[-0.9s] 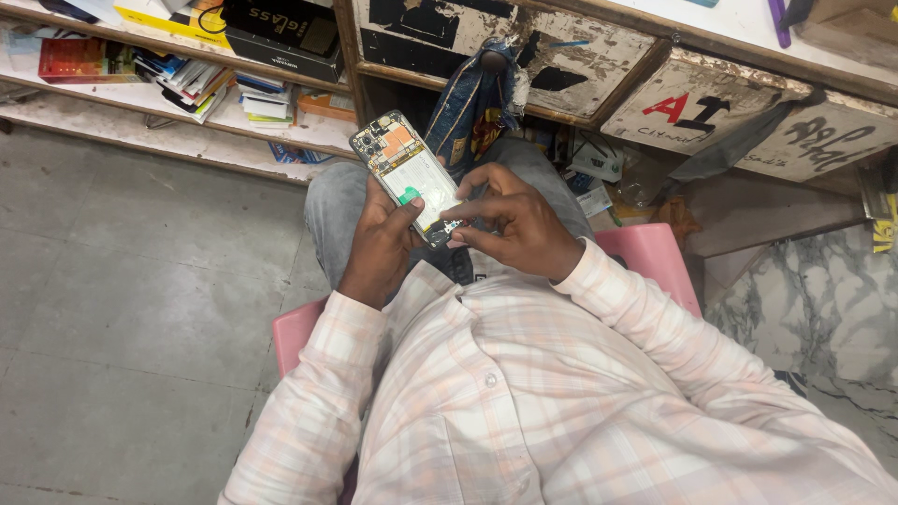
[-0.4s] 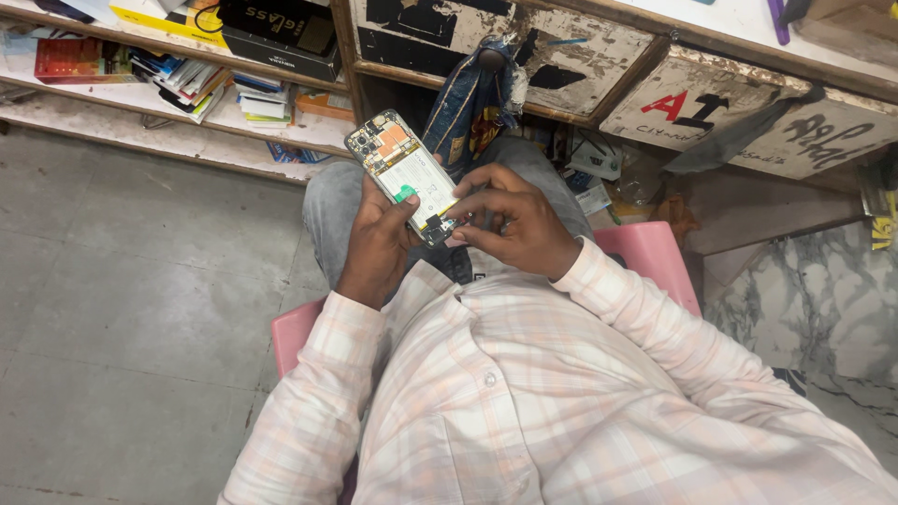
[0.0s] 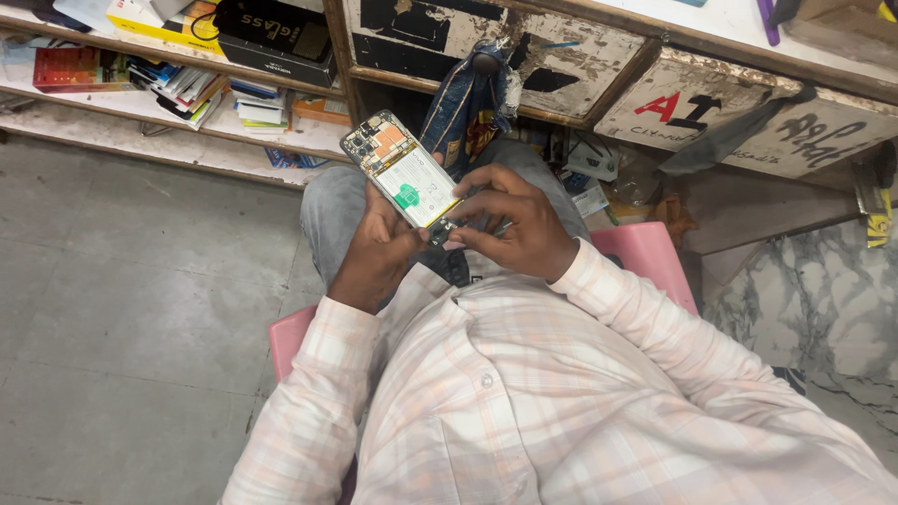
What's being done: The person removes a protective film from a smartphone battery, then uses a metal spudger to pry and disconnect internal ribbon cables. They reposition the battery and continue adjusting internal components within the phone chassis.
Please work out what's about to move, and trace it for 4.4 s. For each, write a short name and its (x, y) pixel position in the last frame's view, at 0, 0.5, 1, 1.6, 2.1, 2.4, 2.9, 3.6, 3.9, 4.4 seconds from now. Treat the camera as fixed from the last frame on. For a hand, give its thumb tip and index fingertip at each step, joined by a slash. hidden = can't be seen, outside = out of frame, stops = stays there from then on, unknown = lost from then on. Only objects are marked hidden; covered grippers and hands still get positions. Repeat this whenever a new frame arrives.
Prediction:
opened smartphone with exposed battery: (403, 177) (408, 169) (414, 165) (415, 164) (414, 166) (415, 166) (413, 176) (421, 181) stops
left hand: (423, 237)/(397, 148) (429, 238)/(389, 149) (435, 235)/(398, 155) (434, 237)/(402, 155) (440, 228)/(405, 154) (437, 222)/(404, 157) (401, 192)/(410, 168) (440, 220)/(421, 170) stops
right hand: (458, 239)/(453, 216) (466, 215)/(464, 181) (470, 212)/(465, 202) (474, 213)/(468, 205) (469, 215)/(466, 204) (469, 216)/(464, 204) (461, 225)/(458, 213) (464, 228)/(461, 219) (475, 215)/(462, 215) (467, 224)/(462, 218)

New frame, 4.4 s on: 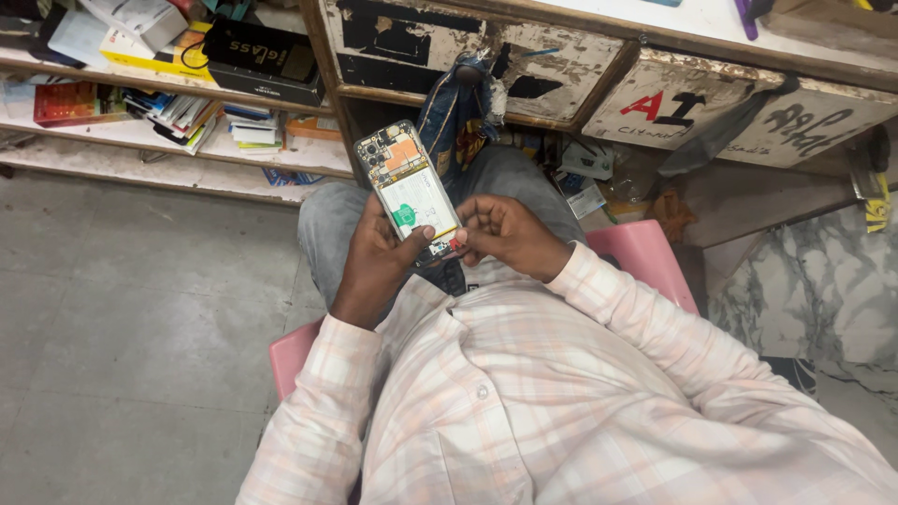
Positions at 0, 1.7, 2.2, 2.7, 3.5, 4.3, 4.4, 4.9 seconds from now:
opened smartphone with exposed battery: (411, 192) (414, 196) (408, 198) (410, 195) (412, 206) (415, 220) (415, 222) (420, 225)
black motherboard cover plate: hidden hidden hidden hidden (467, 132) (441, 180) (438, 182) (417, 189)
left hand: (434, 232)/(411, 184) (404, 206)/(412, 185) (401, 208)/(408, 183) (396, 207)/(407, 185) (417, 220)/(412, 195) (402, 212)/(403, 193) (404, 213)/(405, 193) (393, 216)/(407, 191)

